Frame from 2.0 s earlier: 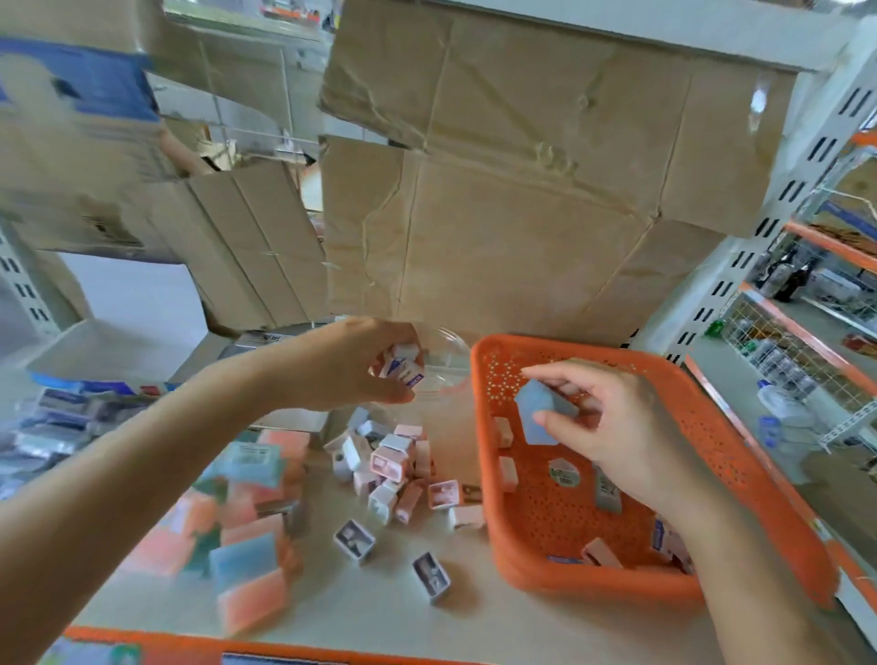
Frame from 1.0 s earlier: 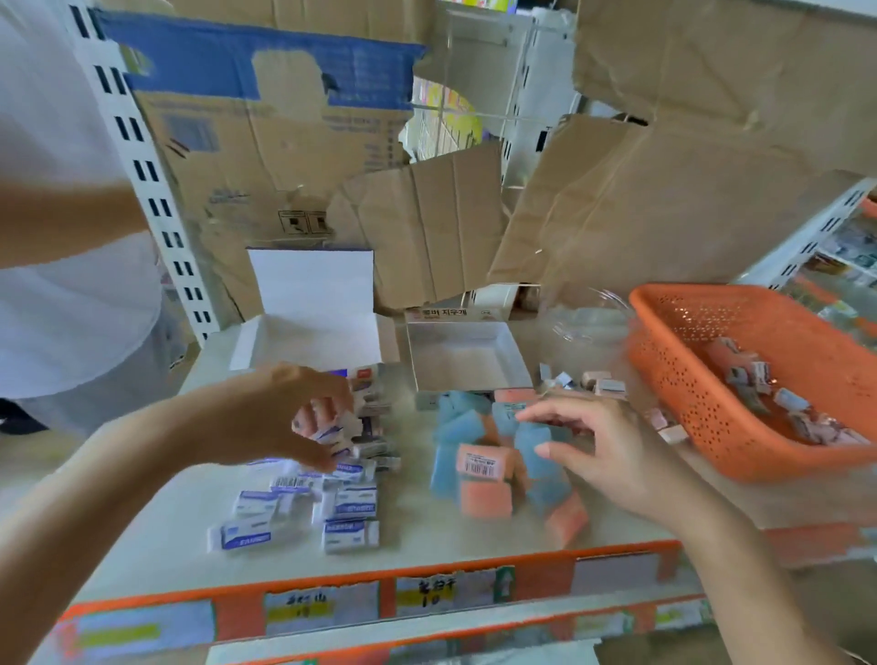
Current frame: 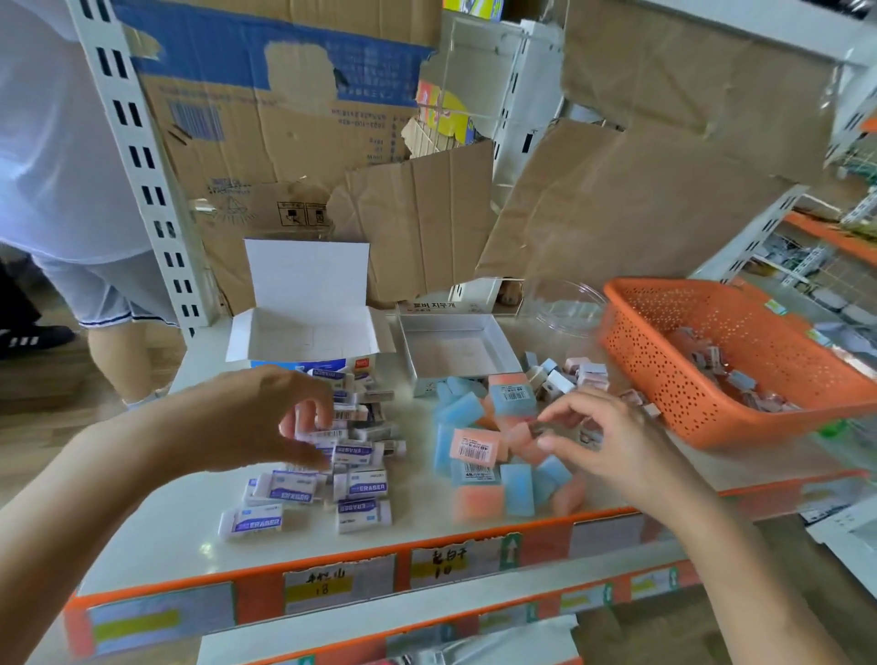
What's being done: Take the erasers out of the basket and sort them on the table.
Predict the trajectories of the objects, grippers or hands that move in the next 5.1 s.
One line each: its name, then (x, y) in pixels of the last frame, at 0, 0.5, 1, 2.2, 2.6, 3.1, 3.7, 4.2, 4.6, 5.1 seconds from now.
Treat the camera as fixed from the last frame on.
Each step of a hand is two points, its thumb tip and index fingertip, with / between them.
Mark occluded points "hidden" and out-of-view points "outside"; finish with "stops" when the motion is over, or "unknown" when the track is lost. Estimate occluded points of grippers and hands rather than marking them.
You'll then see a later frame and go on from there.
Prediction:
white eraser with purple sleeve: (798, 390) (798, 390) (798, 390) (759, 400) (765, 371) (758, 373) (759, 367) (800, 323) (717, 315) (550, 358)
white eraser with purple sleeve: (722, 428) (722, 428) (722, 428) (722, 428) (722, 428) (706, 421) (687, 413) (702, 321) (605, 320) (452, 355)
left hand: (339, 470)/(337, 433) (577, 350)/(585, 311) (716, 341)/(685, 320) (704, 364)/(679, 354) (718, 417)/(704, 413) unknown
right hand: (536, 447)/(537, 429) (711, 380)/(701, 353) (760, 358)/(745, 337) (756, 413)/(734, 399) (749, 382)/(744, 375) (746, 386)/(741, 378) (747, 380)/(741, 370) (778, 335)/(775, 324) (696, 332)/(688, 304) (542, 373)/(526, 359)

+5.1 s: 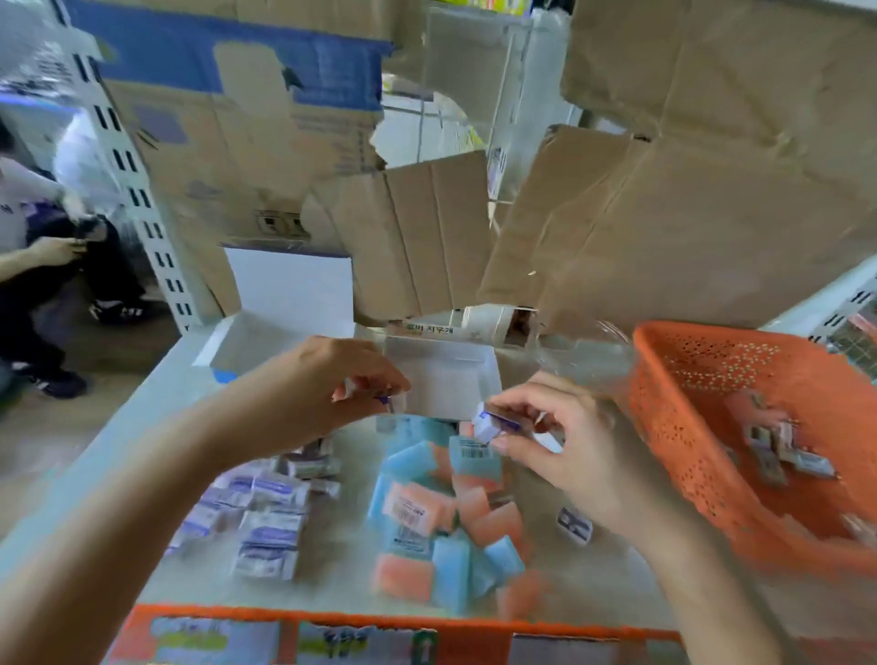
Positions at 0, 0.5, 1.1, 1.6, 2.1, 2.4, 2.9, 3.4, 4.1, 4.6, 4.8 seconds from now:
white eraser with purple sleeve: (499, 422) (282, 472) (234, 508) hidden hidden hidden hidden hidden hidden hidden hidden
white eraser with purple sleeve: (384, 399) (188, 450) hidden hidden hidden hidden hidden hidden hidden hidden hidden
pair of pale pencil sharpeners: (696, 430) (696, 430) (696, 430) (696, 430) (696, 430) (696, 430) (696, 430) (698, 443) (783, 415) (733, 392) (664, 429)
pink pencil sharpener: (796, 533) (796, 533) (796, 533) (796, 533) (796, 533) (796, 533) (796, 533) (796, 533) (800, 526) (819, 441) (783, 427)
left hand: (390, 402)/(413, 391) (205, 463)/(206, 452) (238, 429)/(255, 420) (443, 417)/(455, 396) (733, 406)/(687, 372) (812, 428)/(765, 394) (686, 448)/(697, 405) (683, 462)/(677, 425) (755, 437)/(762, 407) (718, 426)/(700, 380) (657, 465)/(643, 412)
right hand: (488, 438)/(479, 416) (271, 486)/(278, 452) (217, 492)/(282, 452) (571, 445)/(555, 417) (800, 443)/(779, 412) (840, 459)/(815, 427) (798, 491)/(754, 452) (786, 491)/(748, 451) (795, 529)/(781, 521) (794, 434)/(788, 433) (759, 419)/(754, 407)

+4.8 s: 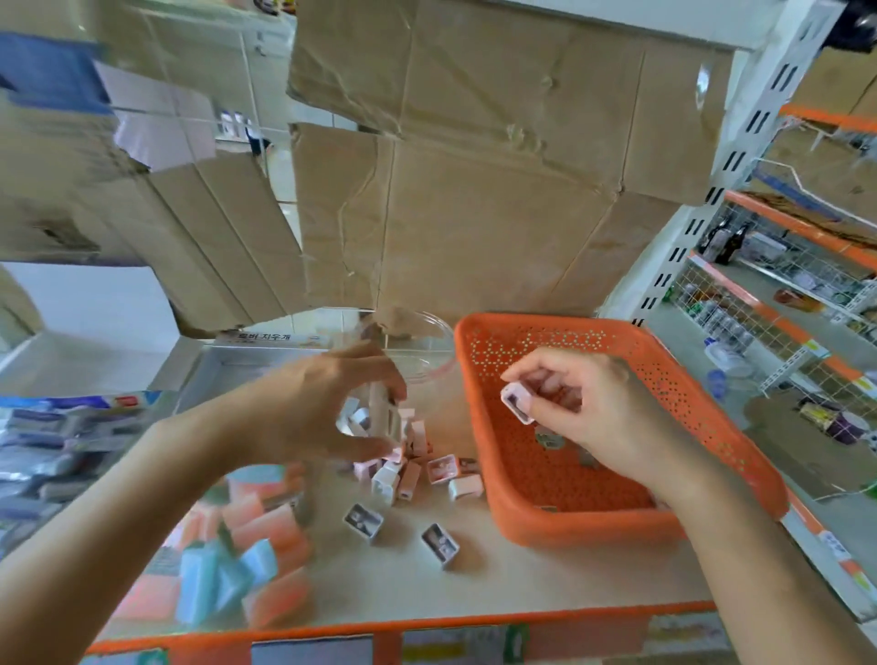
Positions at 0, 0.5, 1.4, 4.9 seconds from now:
pair of pale pencil sharpeners: (380, 413) (333, 513) (349, 525) (349, 525)
pink pencil sharpener: (518, 402) (390, 512) (397, 520) (397, 520)
pink erasers with barcode labels: (584, 390) (584, 390) hidden (638, 378)
left hand: (398, 451)/(410, 400) (339, 548)/(373, 492) (443, 405)/(458, 390) (578, 389)/(576, 380)
right hand: (513, 398)/(500, 386) (384, 500)/(371, 485) (523, 429)/(505, 405) (632, 390)/(635, 373)

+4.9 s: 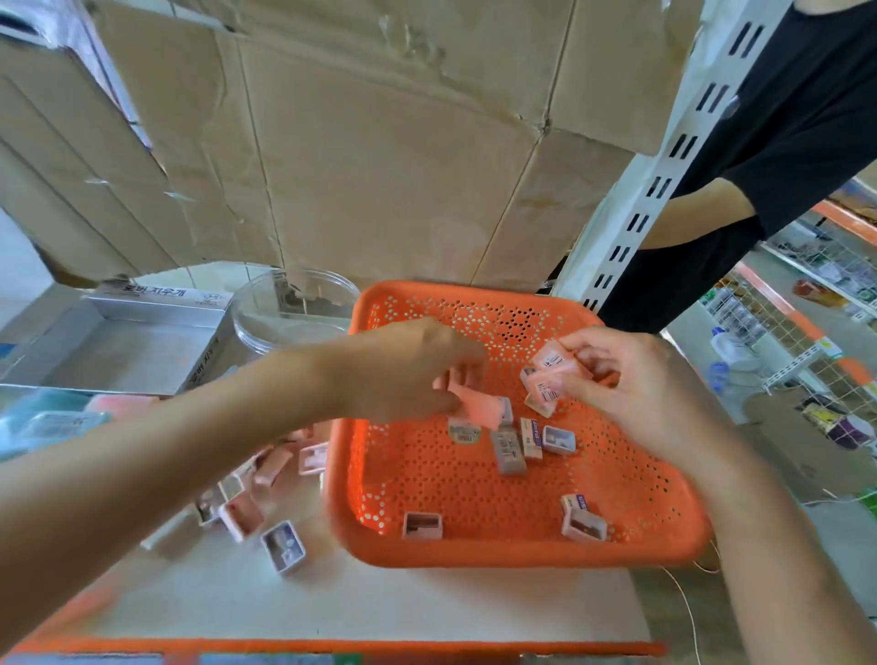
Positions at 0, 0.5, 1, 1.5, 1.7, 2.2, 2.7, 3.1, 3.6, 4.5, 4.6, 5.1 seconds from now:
pink eraser: (476, 404) (123, 377) outside outside stops
pink erasers with barcode labels: (552, 372) (326, 365) (23, 482) (38, 502) (27, 507) (34, 504) stops
white pencil sharpeners: hidden hidden (536, 392) (536, 392) (536, 392) (536, 392) (536, 392) (536, 392) (534, 389) (588, 377) stops
white eraser with purple sleeve: (530, 439) (530, 439) (530, 439) (530, 439) (530, 439) (530, 439) (530, 439) (530, 439) (530, 439) (530, 439) (530, 439) (527, 407)
left hand: (470, 380)/(477, 368) (136, 388)/(104, 383) outside outside outside (100, 394)/(143, 355) (416, 403)/(444, 359) (477, 407)/(485, 368) (467, 393)/(475, 362) (517, 425)/(537, 388) (539, 442)/(542, 400) (534, 423)/(549, 379)
right hand: (547, 385)/(543, 366) (321, 382)/(309, 356) (34, 491)/outside (35, 483)/(52, 469) (8, 490)/(57, 461) (199, 419)/(222, 370) (537, 399)/(530, 365) (543, 402)/(520, 368) (535, 394)/(512, 372) (576, 387)/(562, 356) stops

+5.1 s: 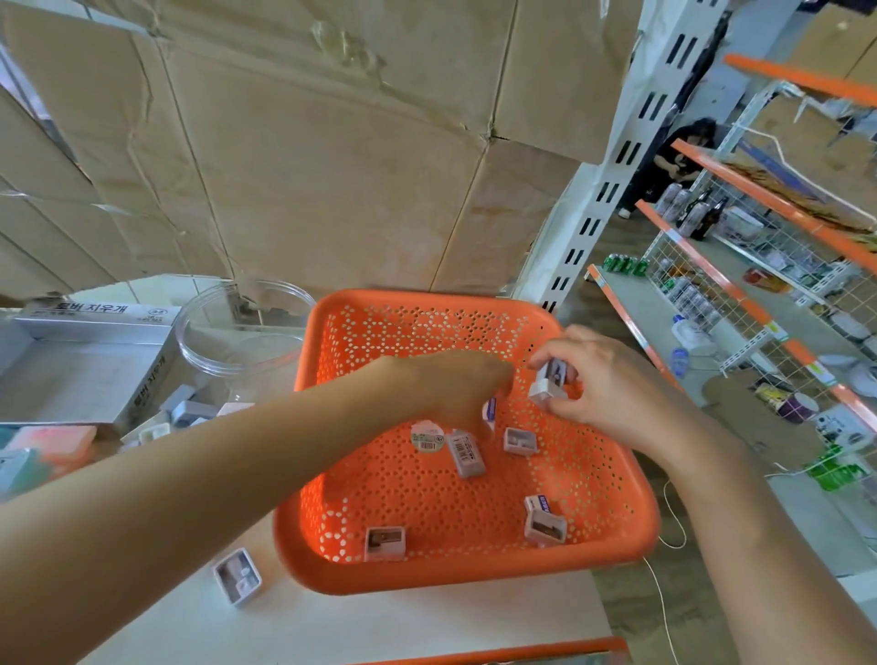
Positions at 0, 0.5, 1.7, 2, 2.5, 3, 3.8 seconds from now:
white pencil sharpeners: (548, 383) (457, 374) (213, 505) (216, 513) (219, 526) (223, 540) (223, 540)
white eraser with purple sleeve: (489, 413) (325, 360) outside outside outside hidden hidden
left hand: (496, 429)/(510, 383) (334, 392)/(361, 336) outside outside outside outside (421, 420)/(436, 354)
right hand: (531, 397)/(522, 364) (435, 396)/(427, 358) (141, 484)/(149, 440) outside outside (143, 455)/(167, 387) (516, 442)/(484, 388)

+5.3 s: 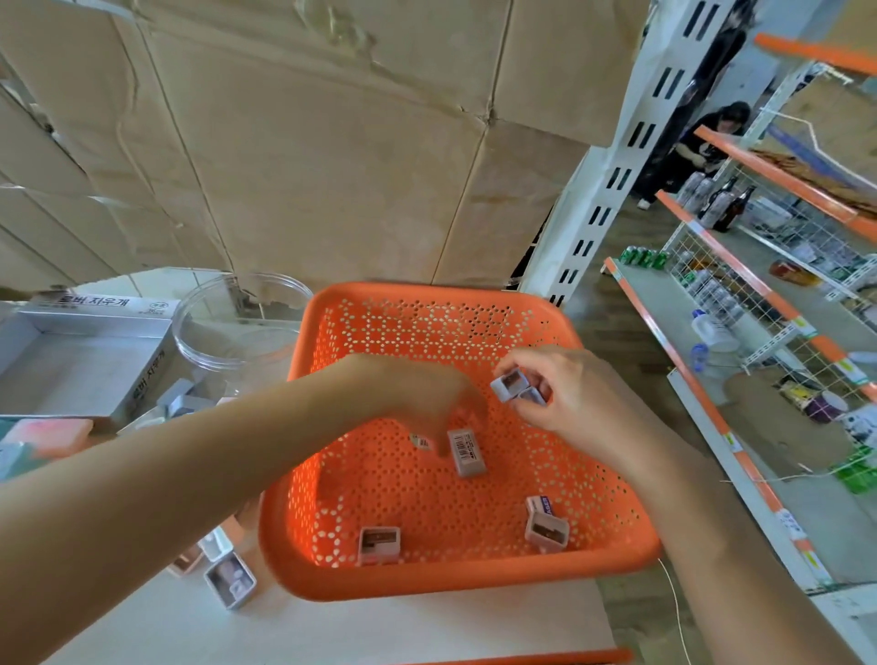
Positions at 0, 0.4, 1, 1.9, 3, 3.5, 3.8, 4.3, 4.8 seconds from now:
pale blue pencil sharpeners: (515, 385) (520, 376) (489, 363) (72, 462) (78, 540) hidden hidden hidden hidden
grey-blue eraser with barcode label: (466, 452) (460, 460) (361, 349) outside hidden hidden hidden hidden hidden
pale pink pencil sharpener: (380, 544) (380, 544) (380, 544) (380, 544) (380, 544) (380, 544) (380, 544) (384, 539) (435, 480)
white eraser with purple sleeve: (540, 507) (540, 507) (540, 507) (540, 507) (540, 507) (540, 507) (540, 507) (537, 522) (542, 440)
pale pink pencil sharpener: (547, 531) (547, 531) (547, 531) (547, 531) (547, 531) (547, 531) (547, 531) (506, 528) (473, 512)
left hand: (450, 452)/(469, 424) (446, 478)/(454, 451) (381, 366)/(384, 356) outside (132, 418)/(175, 371) (426, 441)/(434, 418) unknown
right hand: (512, 400)/(493, 382) (516, 391)/(500, 369) (486, 382)/(469, 353) (100, 469)/(82, 434) (395, 397)/(382, 360) (536, 430)/(485, 426) unknown

